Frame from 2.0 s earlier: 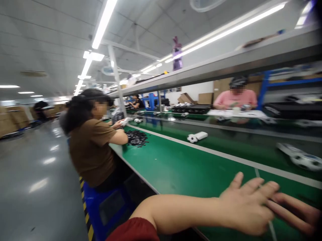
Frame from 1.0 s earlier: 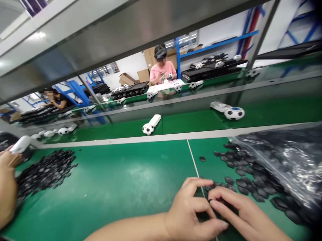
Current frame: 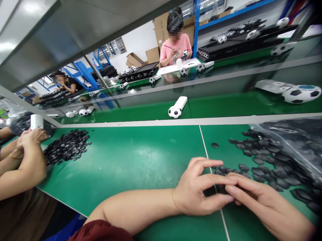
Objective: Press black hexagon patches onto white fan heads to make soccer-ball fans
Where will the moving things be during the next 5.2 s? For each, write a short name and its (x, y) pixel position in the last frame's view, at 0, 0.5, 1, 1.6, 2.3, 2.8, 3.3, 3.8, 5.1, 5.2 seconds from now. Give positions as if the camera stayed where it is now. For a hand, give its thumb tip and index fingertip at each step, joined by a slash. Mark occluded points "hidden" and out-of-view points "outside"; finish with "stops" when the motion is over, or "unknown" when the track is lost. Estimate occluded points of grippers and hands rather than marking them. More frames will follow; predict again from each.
white soccer-ball handheld fan: hidden hidden hidden hidden hidden hidden (115, 107) (115, 107) (131, 103) (133, 104)
black hexagon patch: (221, 189) (219, 182) (219, 184) (223, 181) (229, 189) (228, 188) (223, 181) (224, 186) hidden hidden
left hand: (242, 203)/(235, 182) (227, 190)/(225, 177) (227, 192)/(219, 179) (224, 186)/(231, 176) (218, 186)/(225, 189) (216, 182)/(222, 188) (227, 189)/(223, 179) (228, 190)/(223, 173) (134, 109)/(131, 104) (135, 109)/(133, 105)
right hand: (225, 189)/(216, 187) (229, 176)/(230, 190) (228, 181)/(223, 186) (227, 181)/(225, 187) (239, 187)/(231, 183) (239, 195)/(235, 193) (237, 185)/(227, 179) (233, 193)/(226, 188) unknown

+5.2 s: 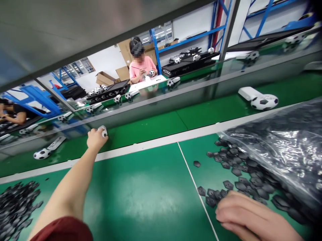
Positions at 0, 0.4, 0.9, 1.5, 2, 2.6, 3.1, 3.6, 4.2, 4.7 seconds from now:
white soccer-ball handheld fan: (103, 132) (125, 188) (141, 233) outside outside outside (176, 236) outside outside outside
black hexagon patch: hidden outside (220, 220) (199, 236) (183, 240) (178, 229) (166, 218) (170, 225) (171, 227) (173, 231)
black hexagon patch: hidden hidden hidden hidden hidden (202, 190) (201, 187) (191, 240) hidden hidden
left hand: (107, 136)/(104, 131) (132, 200)/(127, 183) outside/(146, 213) (195, 235)/(173, 190) (191, 237)/(177, 189) (172, 221)/(175, 192) (160, 211)/(176, 189) (193, 240)/(175, 184) (194, 236)/(182, 195) (196, 238)/(185, 197)

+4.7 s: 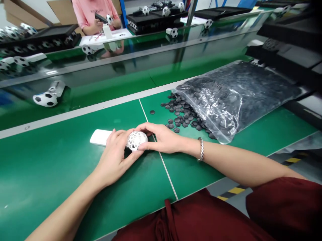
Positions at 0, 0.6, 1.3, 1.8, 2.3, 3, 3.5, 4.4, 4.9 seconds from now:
white soccer-ball handheld fan: (127, 141) (134, 142) (129, 136) (129, 135) (141, 133) (131, 132) (139, 140) (80, 59) (81, 76)
black hexagon patch: hidden (138, 154) (126, 155) (127, 154) (124, 154) hidden hidden hidden hidden
black hexagon patch: hidden (169, 118) (146, 140) (139, 148) (136, 150) (124, 148) (127, 155) hidden hidden
black hexagon patch: hidden hidden hidden hidden (172, 122) (162, 118) (139, 150) hidden hidden
left hand: (142, 150)/(139, 132) (144, 157)/(138, 135) (141, 154)/(141, 133) (141, 150)/(141, 135) (142, 151)/(138, 137) (133, 149)/(130, 131) (140, 155)/(137, 135) (99, 96)/(87, 90) (93, 94)/(86, 92)
right hand: (138, 148)/(135, 133) (166, 120)/(165, 119) (148, 137)/(146, 138) (139, 148)/(143, 146) (175, 124)/(171, 122) (166, 120)/(161, 120) (143, 148)/(140, 153) (141, 148)/(141, 142) (145, 152)/(144, 150)

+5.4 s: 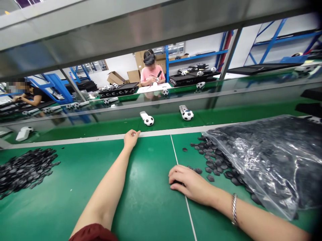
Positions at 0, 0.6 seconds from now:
left hand: (139, 131)/(136, 134) (146, 140)/(143, 141)

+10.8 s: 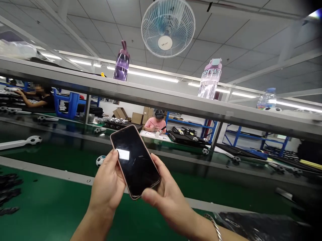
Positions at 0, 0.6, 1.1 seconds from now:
smartphone in pink case: (135, 161) (154, 170) (183, 166)
left hand: (120, 150)/(125, 144) (141, 153)/(142, 147) (144, 155)/(144, 152)
right hand: (148, 187)/(150, 153) (171, 172)/(141, 188) (198, 173)/(175, 175)

